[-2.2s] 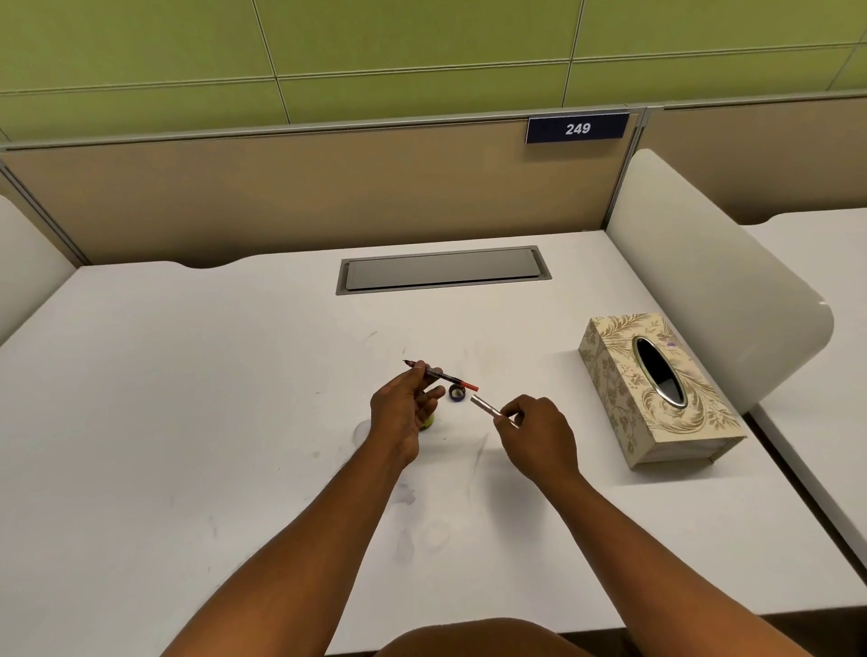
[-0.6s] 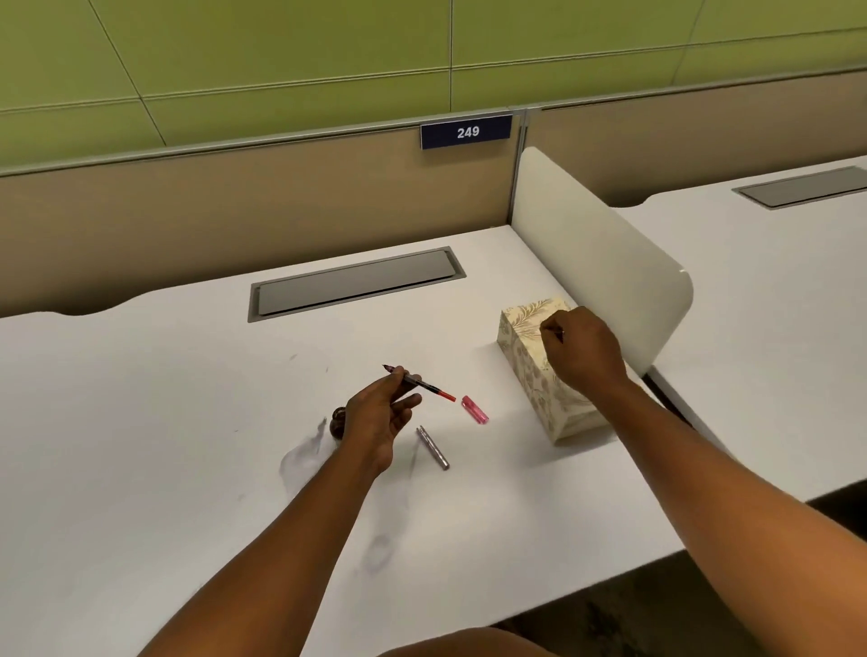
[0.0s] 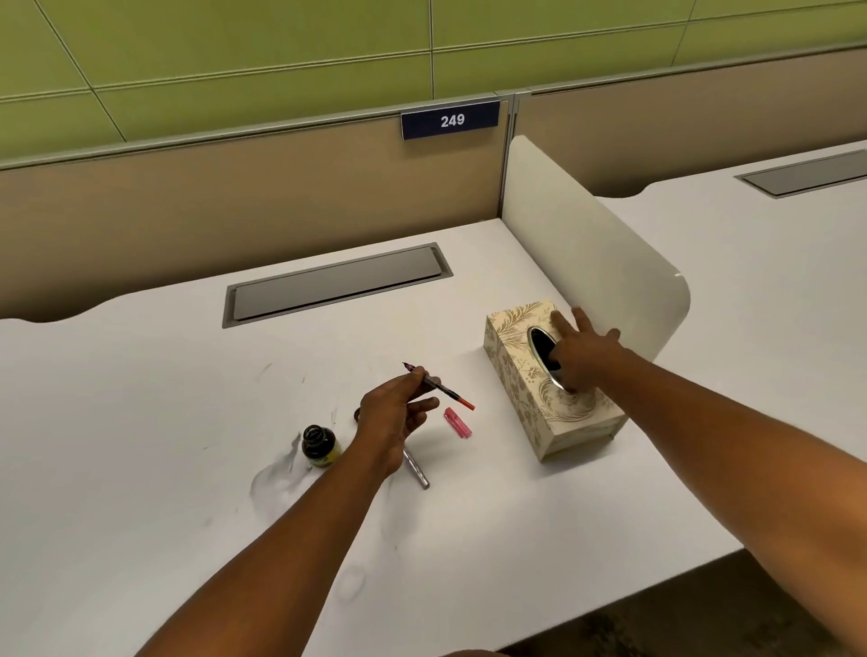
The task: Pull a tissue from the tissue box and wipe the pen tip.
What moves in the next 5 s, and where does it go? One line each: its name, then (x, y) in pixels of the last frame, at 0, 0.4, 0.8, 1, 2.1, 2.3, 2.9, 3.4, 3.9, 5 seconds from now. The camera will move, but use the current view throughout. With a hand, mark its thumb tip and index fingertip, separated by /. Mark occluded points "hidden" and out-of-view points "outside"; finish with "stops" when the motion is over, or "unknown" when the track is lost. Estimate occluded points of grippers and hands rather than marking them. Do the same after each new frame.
pen nib section with red-ended ink cartridge: (438, 385) (441, 377) (453, 385) (458, 384) (475, 364) (477, 364) (470, 367) (470, 368) (469, 381) (461, 363)
left hand: (421, 372)/(431, 376) (425, 365)/(434, 369) (438, 373)/(448, 377) (443, 371)/(452, 376) (460, 352)/(468, 357) (461, 352)/(470, 357) (455, 354)/(464, 360) (454, 355)/(463, 361) (454, 368)/(464, 374) (446, 350)/(454, 355)
right hand: (557, 379)/(556, 369) (562, 380)/(546, 351) (573, 379)/(544, 335) (573, 389)/(534, 329) (566, 379)/(554, 374) (560, 373)/(557, 374) (567, 381)/(553, 374) (571, 384)/(552, 367) (571, 382)/(555, 372) (553, 362)/(548, 354)

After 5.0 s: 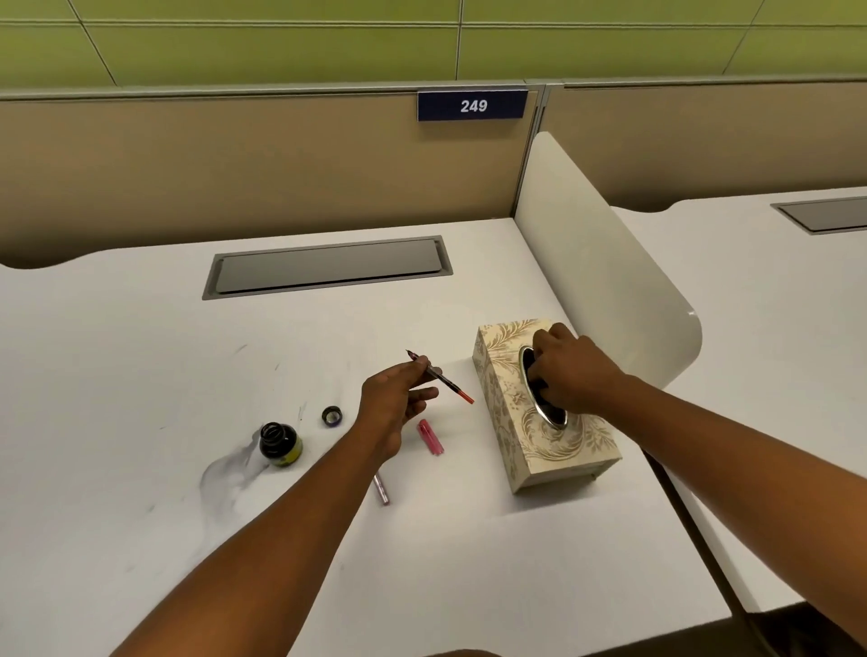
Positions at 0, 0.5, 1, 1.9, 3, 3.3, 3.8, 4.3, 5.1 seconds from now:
pen nib section with red-ended ink cartridge: (440, 377) (439, 382) (458, 383) (438, 390) (442, 371) (438, 376) (437, 384) (423, 392) (419, 391)
cream floral tissue box: (543, 404) (543, 404) (543, 404) (543, 404) (531, 424) (531, 425) (536, 424) (551, 412) (554, 411)
left hand: (425, 360)/(434, 366) (422, 365)/(430, 372) (444, 367)/(453, 375) (425, 375)/(433, 381) (427, 357)/(436, 363) (423, 360)/(432, 365) (422, 368)/(431, 374) (408, 375)/(416, 381) (404, 373)/(413, 380)
right hand: (541, 387)/(538, 376) (561, 410)/(539, 386) (555, 408)/(543, 395) (551, 347)/(542, 346) (483, 430)/(539, 441) (488, 442)/(535, 448) (485, 419)/(536, 445) (526, 380)/(545, 408) (575, 368)/(573, 356)

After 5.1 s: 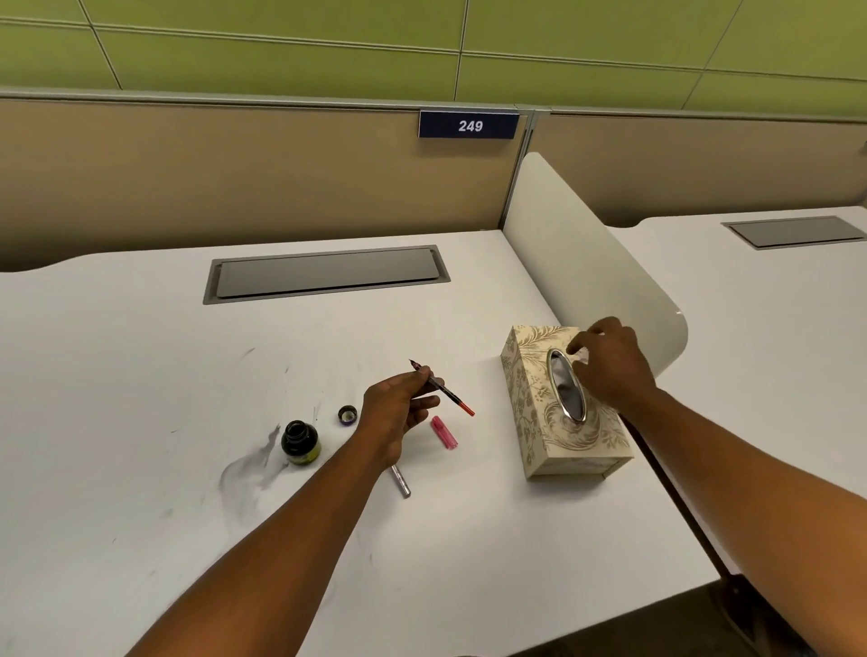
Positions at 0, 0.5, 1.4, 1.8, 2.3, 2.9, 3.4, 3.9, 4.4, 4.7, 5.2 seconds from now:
pen nib section with red-ended ink cartridge: (442, 387) (442, 384) (455, 373) (408, 365) (366, 382) (335, 413) (319, 409) (308, 411) (312, 431) (312, 446) (311, 430)
white tissue: (562, 375) (553, 365) (533, 342) (447, 377) (370, 361) (341, 388) (344, 377) (313, 372) (304, 379) (313, 389) (326, 385)
left hand: (427, 370)/(435, 377) (428, 370)/(438, 376) (440, 357)/(449, 362) (390, 352)/(402, 356) (352, 356)/(370, 367) (330, 371)/(344, 385) (317, 391)/(337, 396) (305, 394)/(327, 400) (307, 403)/(329, 411) (316, 414)/(326, 426) (311, 413)/(327, 421)
right hand: (578, 365)/(574, 354) (564, 377)/(557, 369) (551, 328)/(553, 331) (489, 342)/(478, 331) (383, 361)/(380, 329) (330, 354)/(324, 364) (328, 338)/(331, 339) (339, 379)/(301, 353) (302, 371)/(296, 369) (313, 376)/(314, 381) (345, 391)/(320, 375)

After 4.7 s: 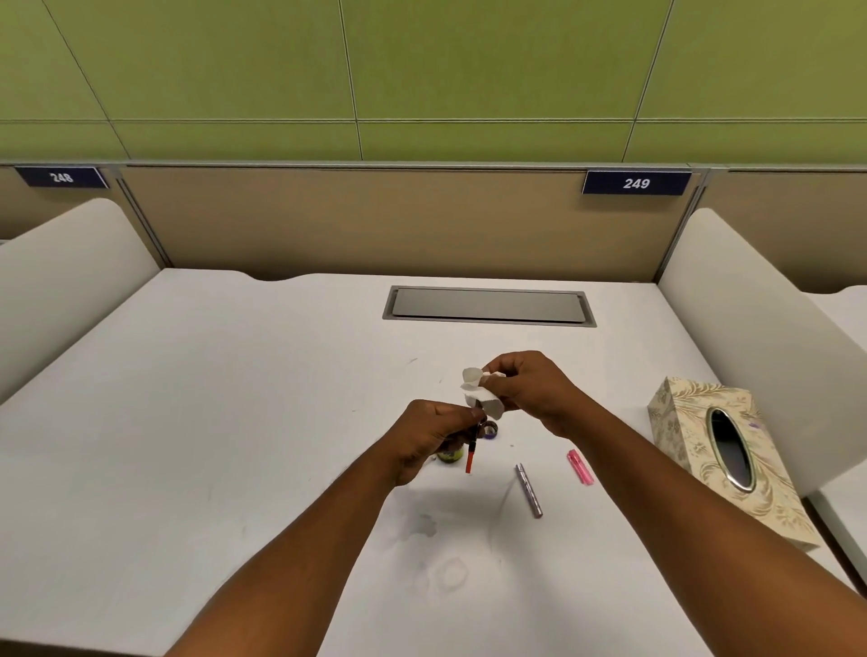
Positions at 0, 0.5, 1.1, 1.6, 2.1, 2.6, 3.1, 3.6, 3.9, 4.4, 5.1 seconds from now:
pen nib section with red-ended ink cartridge: (473, 436) (475, 423) (470, 438) (460, 449) (456, 456) (461, 438) (469, 425) (472, 426) (460, 423) (467, 408) (469, 410)
white tissue: (480, 390) (488, 390) (480, 389) (476, 402) (475, 403) (479, 391) (477, 385) (481, 388) (475, 385) (494, 377) (480, 387)
left hand: (482, 410)/(485, 424) (477, 409)/(488, 419) (476, 411)/(487, 423) (475, 425)/(474, 435) (470, 422)/(463, 443) (469, 415)/(480, 428) (473, 410)/(486, 419) (477, 409)/(491, 419) (468, 405)/(480, 418) (466, 402)/(481, 405) (464, 399)/(482, 399)
right hand: (481, 380)/(480, 385) (502, 399)/(484, 381) (488, 388)/(477, 385) (479, 404)/(480, 403) (478, 405)/(470, 400) (478, 396)/(471, 392) (491, 376)/(474, 382) (479, 377)/(471, 377) (476, 378)/(470, 378) (498, 376)/(491, 370) (504, 383)/(493, 391)

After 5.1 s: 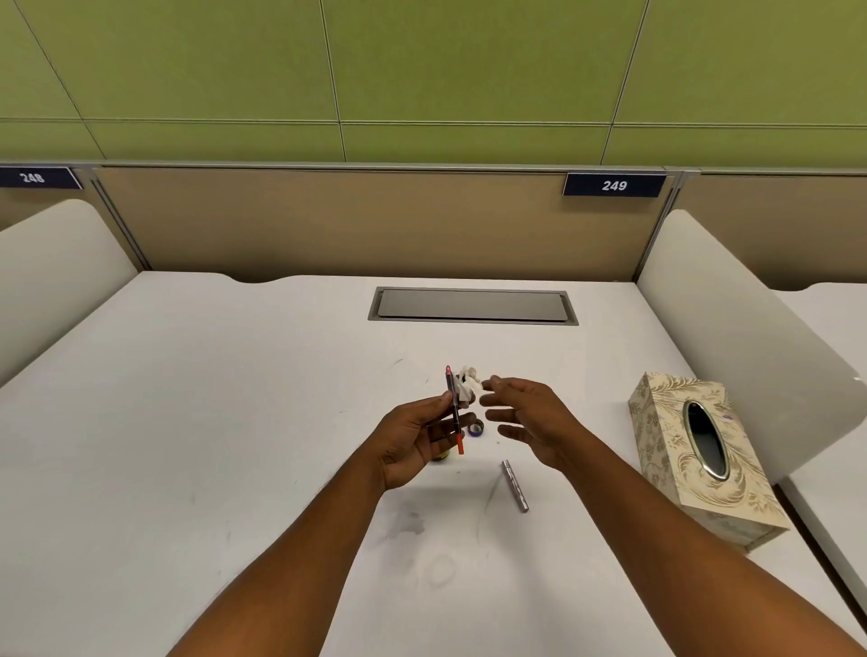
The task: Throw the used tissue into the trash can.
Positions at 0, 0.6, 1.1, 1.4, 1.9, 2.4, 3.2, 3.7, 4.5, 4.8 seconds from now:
pen nib section with red-ended ink cartridge: (455, 408) (454, 403) (455, 405) (447, 394) (455, 394) (471, 398) (459, 385) (459, 390) (465, 391) (472, 393)
silver pen barrel: (515, 485) (512, 480) (510, 467) (502, 448) (497, 441) (496, 428) (484, 416) (486, 424) (496, 421) (503, 426)
white tissue: (466, 385) (454, 378) (452, 382) (435, 373) (445, 373) (465, 380) (458, 371) (463, 379) (470, 380) (478, 381)
left hand: (450, 397)/(467, 396) (449, 395)/(461, 393) (449, 398)/(458, 398) (438, 388)/(442, 386) (444, 386)/(450, 387) (471, 397)/(470, 395) (465, 388)/(463, 393) (474, 394)/(471, 403) (475, 398)/(475, 402) (481, 398)/(481, 402)
right hand: (489, 380)/(479, 388) (507, 489)/(525, 483) (516, 478)/(520, 482) (509, 465)/(510, 469) (504, 456)/(506, 455) (504, 444)/(505, 445) (499, 439)/(498, 442) (506, 427)/(496, 433) (509, 439)/(512, 440) (505, 439)/(512, 438)

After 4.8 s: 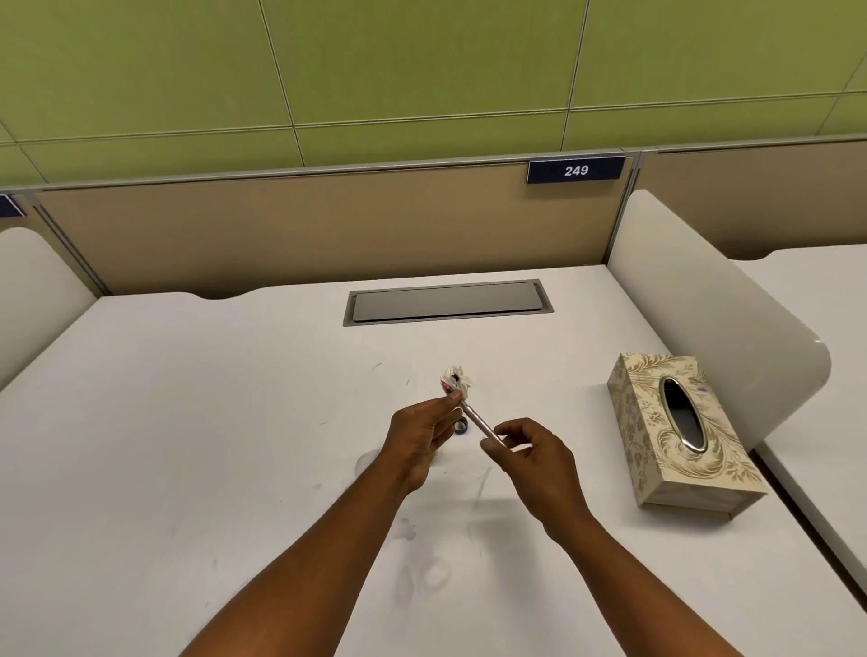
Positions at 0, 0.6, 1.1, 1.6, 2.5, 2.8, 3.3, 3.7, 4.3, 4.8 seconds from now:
pen nib section with red-ended ink cartridge: (451, 392) (446, 394) (443, 391) (442, 400) (432, 405) (430, 406) (455, 412) (480, 457) (478, 458) (471, 461)
silver pen barrel: (482, 424) (471, 424) (465, 424) (468, 436) (449, 435) (452, 438) (472, 447) (491, 487) (489, 485) (483, 480)
white tissue: (457, 379) (451, 382) (446, 383) (446, 389) (437, 394) (436, 395) (437, 406) (432, 419) (421, 434) (428, 440)
left hand: (460, 397)/(461, 400) (455, 396)/(459, 399) (452, 397)/(456, 399) (450, 405)/(454, 406) (441, 410)/(446, 415) (444, 408)/(448, 419) (443, 418)/(445, 426) (433, 431)/(437, 435) (420, 439)/(426, 445) (425, 445)/(429, 450)
right hand: (486, 436)/(494, 434) (487, 432)/(483, 435) (476, 432)/(475, 430) (482, 436)/(474, 435) (460, 447)/(453, 457) (468, 446)/(452, 456) (483, 460)/(474, 466) (494, 496)/(494, 504) (493, 495)/(497, 494) (479, 475)/(483, 468)

